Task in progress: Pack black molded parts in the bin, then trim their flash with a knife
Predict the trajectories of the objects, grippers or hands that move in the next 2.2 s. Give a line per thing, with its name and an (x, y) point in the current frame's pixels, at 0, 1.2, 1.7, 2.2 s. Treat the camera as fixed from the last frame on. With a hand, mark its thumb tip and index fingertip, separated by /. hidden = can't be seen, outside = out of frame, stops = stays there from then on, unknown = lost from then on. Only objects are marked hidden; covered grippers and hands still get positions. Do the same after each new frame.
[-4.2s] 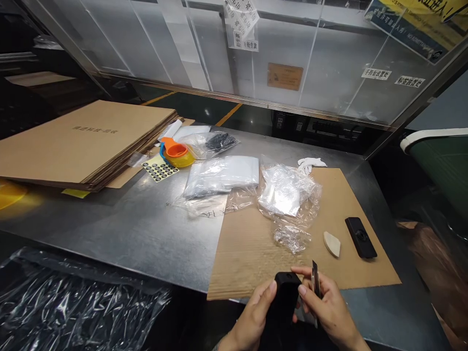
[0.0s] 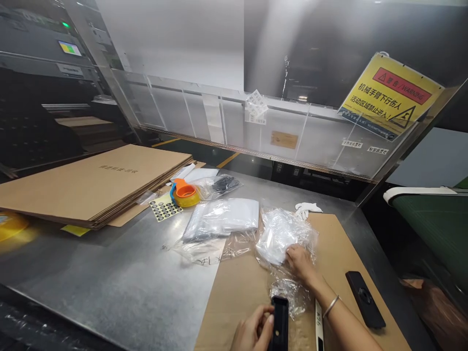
black molded plastic part: hidden (280, 339) (278, 344) outside
right hand: (284, 255)/(287, 258) (300, 269)/(297, 274) (289, 347)/(291, 349) outside

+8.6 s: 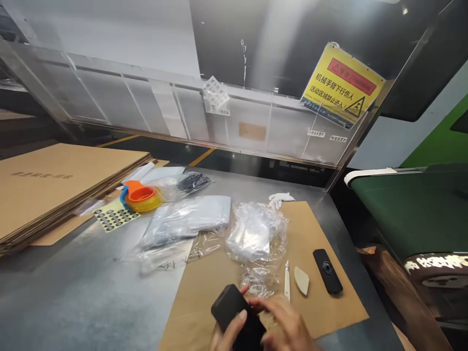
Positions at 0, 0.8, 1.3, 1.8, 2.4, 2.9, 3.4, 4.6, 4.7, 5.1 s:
black molded plastic part: (238, 318) outside outside (224, 343) outside (233, 350) (222, 344) outside outside outside
beige wedge sponge: (301, 281) outside (238, 345) (267, 350) outside outside outside (301, 293) stops
left hand: (241, 308)/(244, 289) outside outside/(250, 343) (210, 304)/(235, 292) (219, 328)/outside (234, 314)/(250, 333) (223, 307)/(235, 322) outside outside outside
right hand: (265, 324)/(258, 298) outside outside/(241, 321) outside/(267, 337) outside outside outside outside outside (257, 349)/outside

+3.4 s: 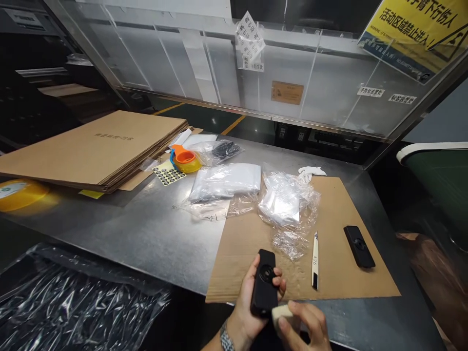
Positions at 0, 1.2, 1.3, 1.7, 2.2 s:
black molded plastic part: (264, 284) (281, 318) (281, 318) (280, 314) (257, 281)
beige wedge sponge: (284, 316) (339, 261) stops
left hand: (262, 257)/(274, 271) (295, 339)/(299, 312) (295, 338)/(298, 313) (290, 323)/(293, 311) (246, 256)/(269, 267)
right hand: (296, 318)/(289, 309) (298, 307)/(293, 306) (298, 306)/(298, 311) (298, 296)/(299, 303) (313, 261)/(311, 259)

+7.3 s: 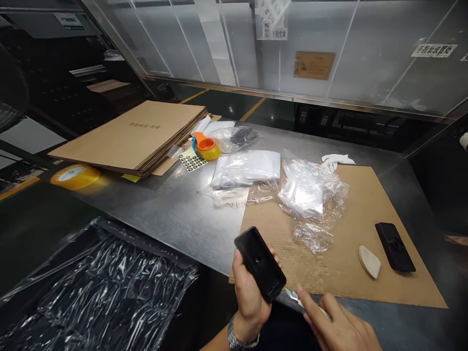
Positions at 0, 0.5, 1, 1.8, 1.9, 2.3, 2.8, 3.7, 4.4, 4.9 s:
black molded plastic part: (260, 264) (261, 267) (266, 265) (267, 264) (269, 264) (293, 283) (299, 288) (306, 317) (302, 318) (291, 297)
white utility knife: (303, 305) (303, 307) (310, 304) (307, 309) (307, 309) (305, 312) (304, 314) hidden (322, 287) (328, 294)
left hand: (242, 246)/(268, 251) (243, 249)/(270, 251) (250, 242)/(276, 249) (250, 247)/(277, 254) (254, 243)/(280, 254) (285, 250)/(305, 278) (292, 259)/(307, 278) (297, 277)/(323, 328) (294, 274)/(317, 322) (279, 260)/(303, 287)

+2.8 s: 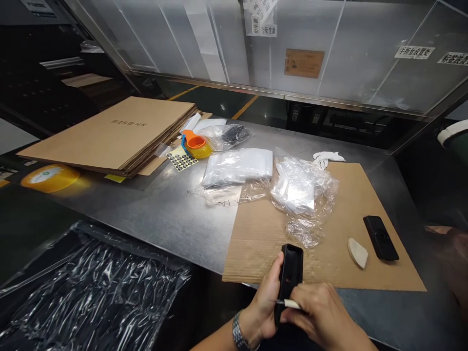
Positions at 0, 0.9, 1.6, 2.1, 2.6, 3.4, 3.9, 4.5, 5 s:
black molded plastic part: (290, 281) (297, 308) (293, 309) (283, 290) (291, 301) (291, 302) (293, 303) (298, 288) (292, 276)
white utility knife: (295, 305) hidden (312, 278) (318, 285) (315, 263) (325, 278) (329, 279) (325, 267) (327, 308)
left hand: (284, 254)/(298, 271) (289, 271)/(313, 317) (286, 268)/(307, 311) (271, 255)/(294, 280) (282, 263)/(304, 281) (286, 265)/(315, 297) (289, 264)/(320, 303) (300, 268)/(309, 269) (279, 258)/(275, 242)

